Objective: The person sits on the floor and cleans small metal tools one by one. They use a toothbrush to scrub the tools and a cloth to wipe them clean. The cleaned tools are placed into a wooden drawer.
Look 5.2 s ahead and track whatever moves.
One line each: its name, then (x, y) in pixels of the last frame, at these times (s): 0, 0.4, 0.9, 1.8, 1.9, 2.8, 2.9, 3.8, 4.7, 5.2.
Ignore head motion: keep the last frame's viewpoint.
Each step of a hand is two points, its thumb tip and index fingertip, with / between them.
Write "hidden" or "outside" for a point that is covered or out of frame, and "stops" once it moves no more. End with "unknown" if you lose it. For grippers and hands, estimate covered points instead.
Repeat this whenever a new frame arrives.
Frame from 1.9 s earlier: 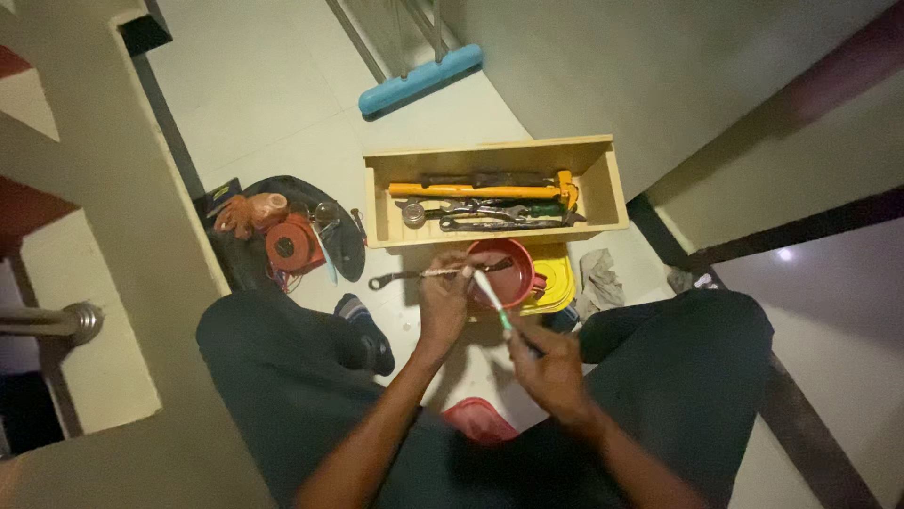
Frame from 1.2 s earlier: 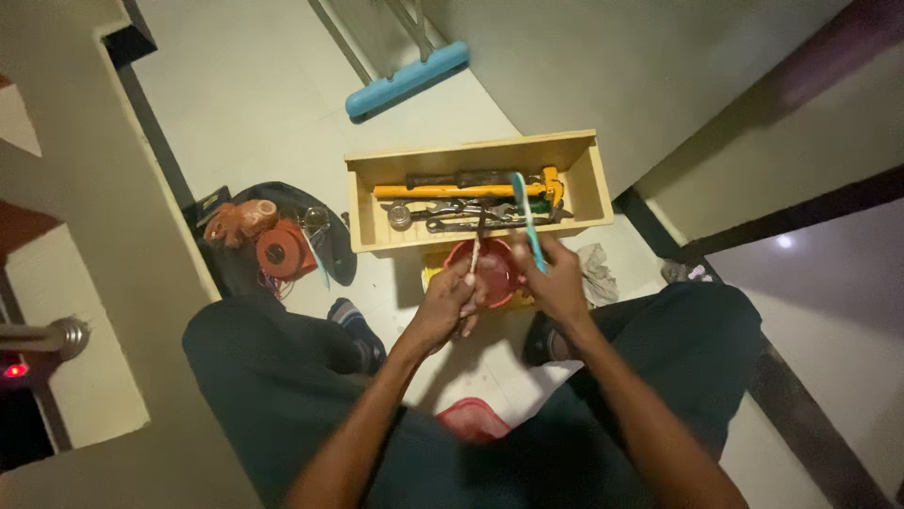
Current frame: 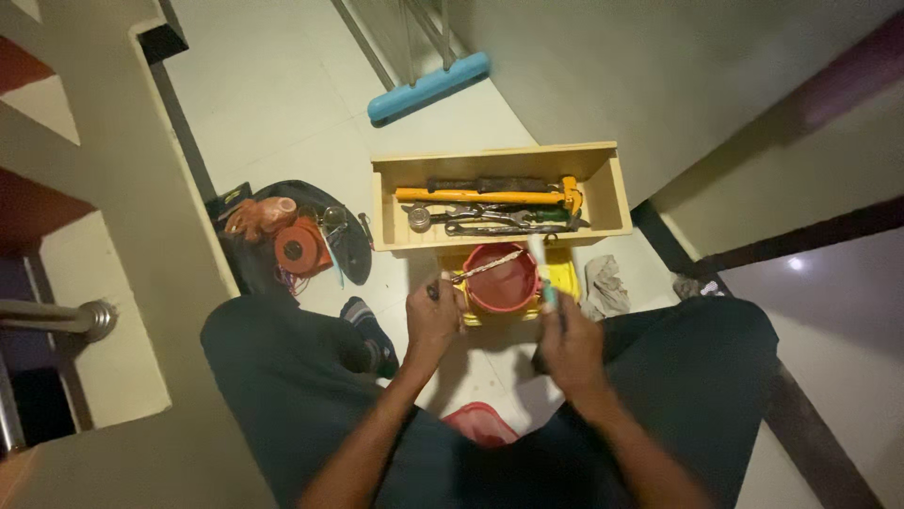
metal ring spanner: (489, 264) (497, 267) (496, 264) (496, 265) (498, 266) (486, 281) (483, 280) (496, 280) (489, 285) (490, 285)
teal and white toothbrush: (545, 283) (493, 305) (518, 290) (528, 284) (559, 266) (533, 282) (521, 293) (569, 209) (548, 262) (508, 316)
left hand: (447, 277)/(460, 290) (454, 276)/(467, 299) (452, 279)/(466, 302) (450, 282)/(463, 302) (451, 284)/(464, 304) (456, 302)/(460, 314) (455, 309)/(461, 315) (461, 317)/(465, 328) (459, 310)/(461, 325) (458, 311)/(455, 330)
right hand: (549, 303)/(547, 294) (507, 329)/(503, 306) (529, 318)/(525, 296) (544, 311)/(538, 285) (563, 292)/(564, 270) (554, 307)/(546, 288) (548, 318)/(536, 297) (550, 237)/(551, 235) (569, 289)/(568, 281) (534, 341)/(522, 312)

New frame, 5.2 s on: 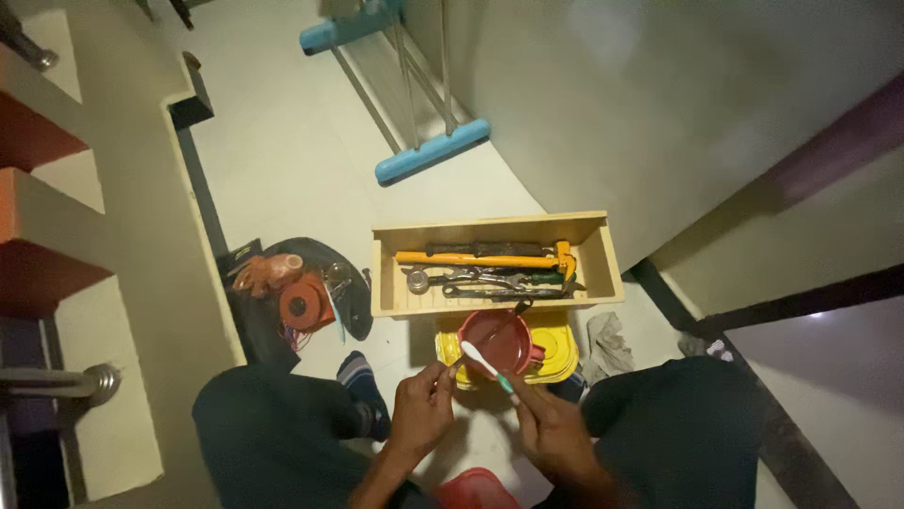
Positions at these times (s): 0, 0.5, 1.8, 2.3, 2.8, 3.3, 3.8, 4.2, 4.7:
metal ring spanner: (480, 344) (480, 347) (479, 348) (481, 346) (485, 349) (476, 343) (473, 339) (473, 340) (471, 375)
teal and white toothbrush: (497, 376) (511, 362) (537, 340) (537, 334) (543, 333) (509, 362) stops
left hand: (449, 370)/(446, 388) (447, 371)/(443, 393) (452, 375)/(445, 390) (458, 381)/(450, 395) (445, 365)/(444, 394) (443, 362)/(444, 388) (441, 360)/(442, 390) (433, 364)/(429, 396) (424, 400)/(420, 428)
right hand: (523, 402)/(511, 373) (537, 400)/(524, 362) (553, 363)/(547, 339) (553, 363)/(549, 340) (556, 370)/(555, 336) (538, 388)/(525, 355) (534, 382)/(527, 364) (629, 313)/(635, 300) (572, 352)/(579, 344)

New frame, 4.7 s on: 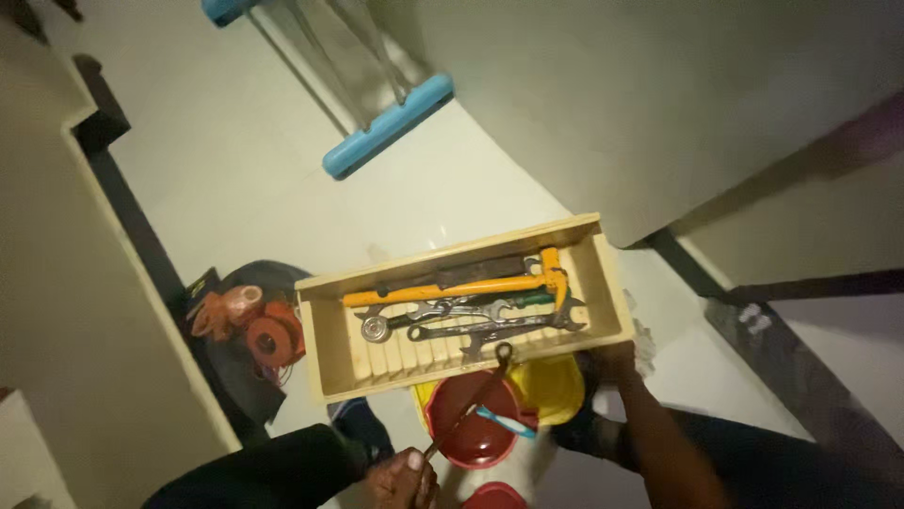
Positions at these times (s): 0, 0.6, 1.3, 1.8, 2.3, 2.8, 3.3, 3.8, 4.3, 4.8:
metal ring spanner: (466, 410) (467, 398) (461, 409) (469, 420) (557, 480) (528, 459) (521, 490) (531, 466) (547, 484) (503, 480)
off-white cloth rag: (640, 346) (601, 351) outside outside outside outside outside outside outside outside
left hand: (415, 455)/(416, 488) (420, 437)/(429, 468) (445, 479)/(474, 472) (452, 497)/(466, 440) outside outside outside outside outside outside
right hand: (583, 338)/(590, 326) (600, 325)/(604, 319) (721, 417)/(689, 408) (565, 505)/(542, 489) outside/(528, 504) (522, 501)/(508, 480) (516, 499)/(498, 499) (572, 458)/(553, 451) (604, 441)/(595, 430) (574, 435)/(560, 439)

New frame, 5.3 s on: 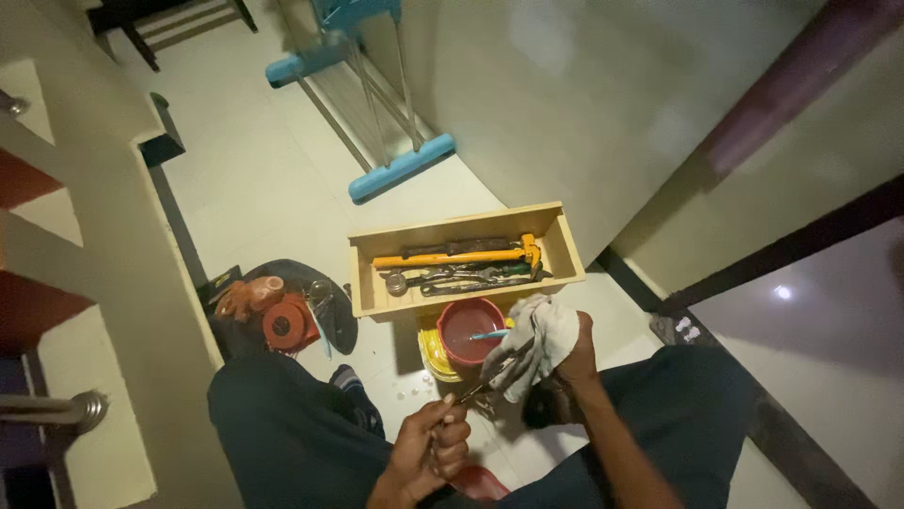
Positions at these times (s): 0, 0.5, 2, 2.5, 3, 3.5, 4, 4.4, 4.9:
metal ring spanner: (494, 378) (486, 370) (494, 361) (504, 361) (498, 397) (461, 331) (444, 330) (452, 326) (456, 341)
off-white cloth rag: (530, 346) (526, 348) (513, 356) (531, 374) (503, 391) (479, 415) (494, 405) (502, 395) (491, 414)
left hand: (446, 395)/(444, 419) (454, 392)/(456, 415) (465, 396)/(468, 420) (477, 398)/(484, 418) (479, 328)/(493, 333) (448, 280)/(459, 281) (401, 293)/(413, 289) (449, 322)/(460, 311) (444, 324)/(452, 323)
right hand: (539, 312)/(531, 318) (531, 314)/(525, 324) (522, 343)/(512, 332) (533, 387)/(528, 366) (506, 365)/(500, 366) (482, 381)/(470, 397) (483, 387)/(478, 392) (506, 381)/(499, 384) (503, 396)/(500, 383)

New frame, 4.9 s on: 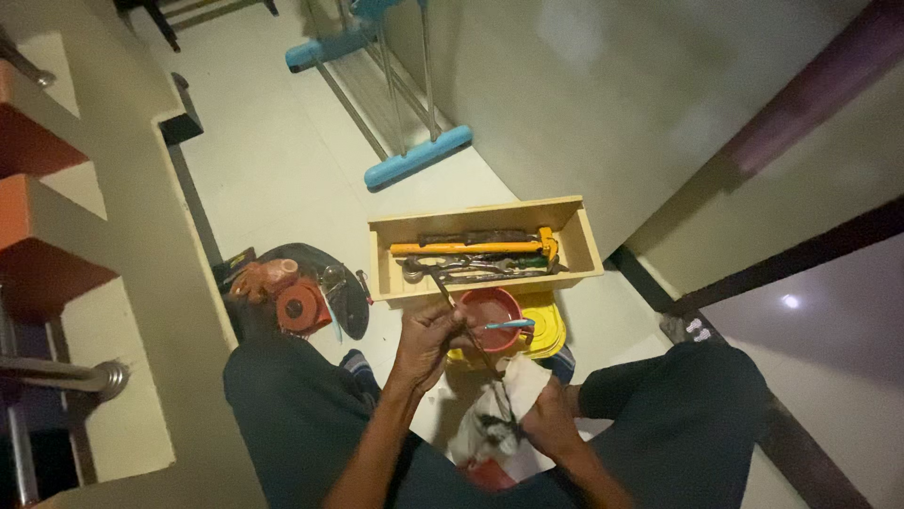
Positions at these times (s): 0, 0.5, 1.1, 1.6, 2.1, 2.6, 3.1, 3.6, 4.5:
metal ring spanner: (468, 332) (460, 327) (469, 320) (493, 339) (533, 379) (563, 356) (560, 344) (560, 346) (516, 293)
off-white cloth rag: (499, 407) (499, 403) (482, 415) (555, 397) (544, 363) (590, 358) (559, 365) (549, 381) (651, 308)
left hand: (457, 314)/(464, 315) (456, 315)/(464, 316) (476, 330)/(490, 331) (495, 359)/(501, 370) (528, 393)/(527, 400) (519, 389)/(512, 409) (504, 368)/(502, 390) (516, 371)/(515, 401) (476, 337)/(480, 355)
right hand: (512, 390)/(509, 376) (511, 385)/(504, 380) (506, 402)/(491, 390) (541, 384)/(536, 377) (542, 362)/(540, 358) (614, 335)/(609, 327) (550, 365)/(552, 369) (538, 380)/(542, 383) (690, 276)/(691, 273)

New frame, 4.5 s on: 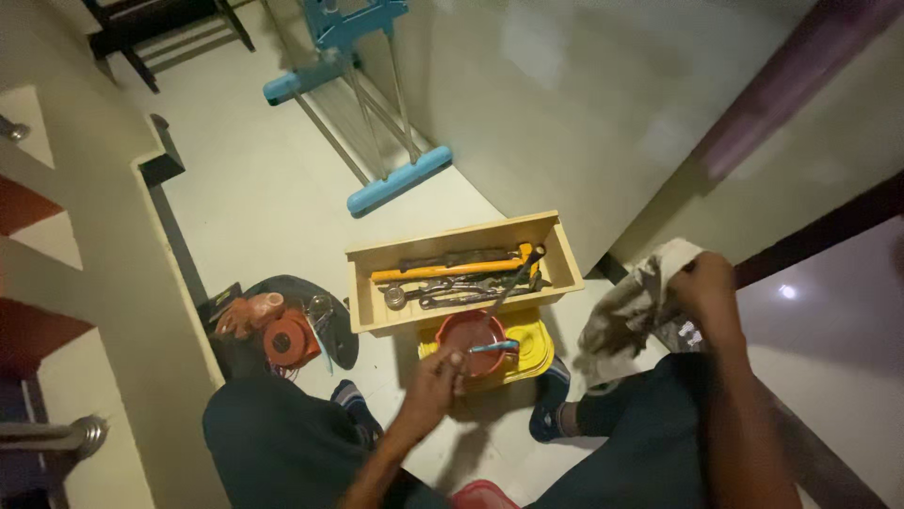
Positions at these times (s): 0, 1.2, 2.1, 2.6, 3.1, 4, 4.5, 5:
metal ring spanner: (497, 305) (466, 290) hidden hidden hidden hidden hidden hidden
teal and white toothbrush: (493, 346) (493, 346) (493, 346) (493, 346) (493, 346) (493, 346) (486, 353) (502, 363)
off-white cloth rag: (636, 308) (587, 327) stops
small hex key: hidden hidden hidden (376, 303) (371, 314) (386, 325) (404, 338) (450, 360)
left hand: (460, 353)/(466, 370) (427, 300)/(425, 300) (298, 239)/(297, 238) (330, 334)/(331, 341) (380, 321)/(376, 326) (307, 299)/(301, 302) (394, 314)/(396, 311) (445, 353)/(453, 342)
right hand: (670, 274)/(671, 270) (512, 286)/(515, 283) (514, 251)/(522, 244) (544, 245)/(555, 250) (580, 244)/(593, 248) (512, 314)/(511, 302) (505, 359)/(500, 350) (533, 380)/(540, 380)

